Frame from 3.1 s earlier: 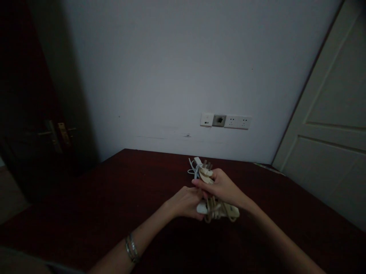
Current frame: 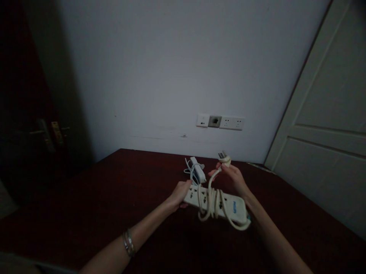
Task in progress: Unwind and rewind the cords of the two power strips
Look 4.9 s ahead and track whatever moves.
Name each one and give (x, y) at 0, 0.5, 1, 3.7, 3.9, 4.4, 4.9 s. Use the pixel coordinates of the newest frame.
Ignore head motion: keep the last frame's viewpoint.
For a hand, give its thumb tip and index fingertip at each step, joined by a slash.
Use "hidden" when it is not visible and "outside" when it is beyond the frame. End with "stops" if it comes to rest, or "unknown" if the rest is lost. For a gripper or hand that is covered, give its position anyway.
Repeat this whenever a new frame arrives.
cream power strip with cord: (216, 203) (218, 217) (213, 214) (185, 168) (189, 170) (195, 170) (195, 175)
right hand: (220, 165)/(217, 168) (184, 190)/(184, 192) (194, 166)/(192, 167) unknown

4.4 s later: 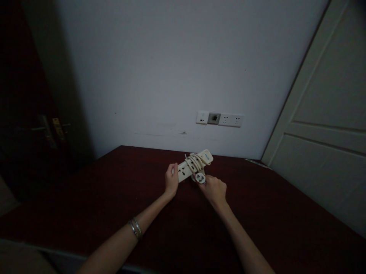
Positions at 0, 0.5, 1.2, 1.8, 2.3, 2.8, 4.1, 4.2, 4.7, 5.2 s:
cream power strip with cord: (194, 164) (194, 169) (187, 167) (207, 200) (206, 204) (197, 174) (191, 167) (191, 167) (188, 170) (183, 172)
left hand: (177, 165)/(179, 169) (188, 172)/(188, 165) (182, 171)/(182, 165) (189, 193)/(198, 186) (186, 193)/(195, 186) (181, 169)/(185, 167) (189, 173)/(188, 160) (189, 171)/(186, 160) (186, 165)/(187, 161) (184, 166)/(183, 162)
right hand: (197, 176)/(204, 183) (204, 177)/(206, 181) (186, 175)/(196, 186) (215, 150)/(214, 147) (204, 155)/(206, 156) unknown

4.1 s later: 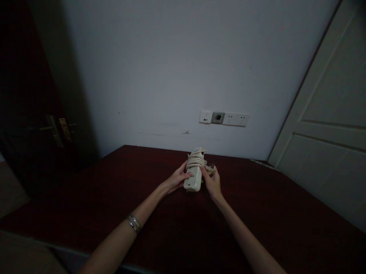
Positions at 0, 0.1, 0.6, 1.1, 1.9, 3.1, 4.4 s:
cream power strip with cord: (194, 167) (194, 168) (191, 170) (186, 172) (178, 167) (183, 165) (183, 164)
left hand: (192, 173)/(191, 160) (192, 172)/(189, 160) (189, 165)/(190, 161) (187, 166)/(186, 162) (174, 157)/(183, 162) (185, 160)/(177, 148) (190, 167)/(173, 147)
right hand: (202, 167)/(205, 167) (202, 167)/(204, 167) (199, 169)/(200, 166) (193, 171)/(195, 167) (198, 169)/(200, 165) (195, 173)/(194, 162) (195, 173)/(195, 163)

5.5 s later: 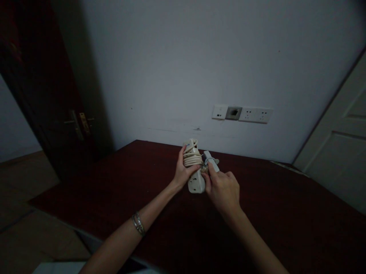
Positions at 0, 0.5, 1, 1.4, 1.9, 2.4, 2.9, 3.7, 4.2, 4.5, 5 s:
cream power strip with cord: (194, 163) (194, 163) (195, 163) (197, 165) (195, 164) (196, 172) (197, 170) (201, 172) stops
left hand: (201, 166)/(187, 145) (203, 167)/(188, 146) (202, 168)/(190, 146) (203, 169)/(191, 148) (200, 169)/(192, 148) (198, 187)/(202, 153) (201, 186)/(202, 154) (207, 185)/(202, 158) (207, 184)/(203, 158) (208, 185)/(202, 156) (209, 186)/(203, 159)
right hand: (206, 173)/(208, 164) (207, 172)/(210, 165) (206, 171)/(210, 164) (208, 170)/(210, 158) (207, 176)/(205, 159) (203, 193)/(206, 167) (203, 191)/(206, 166) (208, 190)/(210, 167) stops

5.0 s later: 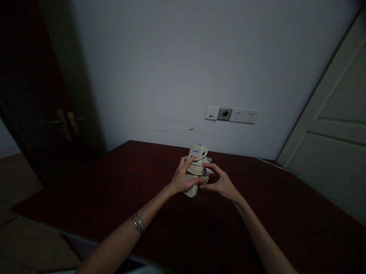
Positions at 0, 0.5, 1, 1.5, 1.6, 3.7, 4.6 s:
cream power strip with cord: (196, 169) (192, 167) (184, 162) (194, 160) (195, 159) hidden (265, 174)
left hand: (203, 183)/(197, 158) (200, 175)/(192, 156) (192, 164)/(179, 151) (170, 156)/(171, 155) (168, 158)/(170, 157) (169, 168)/(172, 167) (169, 168)/(172, 168)
right hand: (202, 187)/(202, 167) (202, 181)/(203, 161) (188, 182)/(189, 185) (197, 174)/(196, 180) (197, 175)/(196, 179) unknown

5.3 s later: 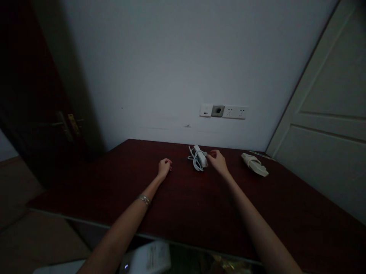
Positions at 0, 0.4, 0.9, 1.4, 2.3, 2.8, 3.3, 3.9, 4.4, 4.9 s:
white and blue power strip with cord: (200, 158) (199, 157) (200, 157) (202, 152) (191, 153) (193, 155) (197, 159) (197, 162) (197, 162) (200, 157)
left hand: (169, 163)/(172, 163) (170, 163)/(173, 163) (173, 159)/(175, 160) (183, 155)/(183, 155) (181, 147)/(181, 149) (187, 149)/(187, 148) (184, 148)/(185, 149) (181, 148)/(183, 151) (179, 149)/(180, 151) (180, 152)/(181, 152)
right hand: (209, 155)/(212, 152) (196, 164)/(203, 157) (202, 163)/(204, 156) (207, 155)/(209, 152) (201, 165)/(196, 158) (189, 166)/(189, 158) (197, 165)/(195, 165) (197, 166)/(196, 166) (200, 165)/(196, 167) (202, 156)/(197, 160)

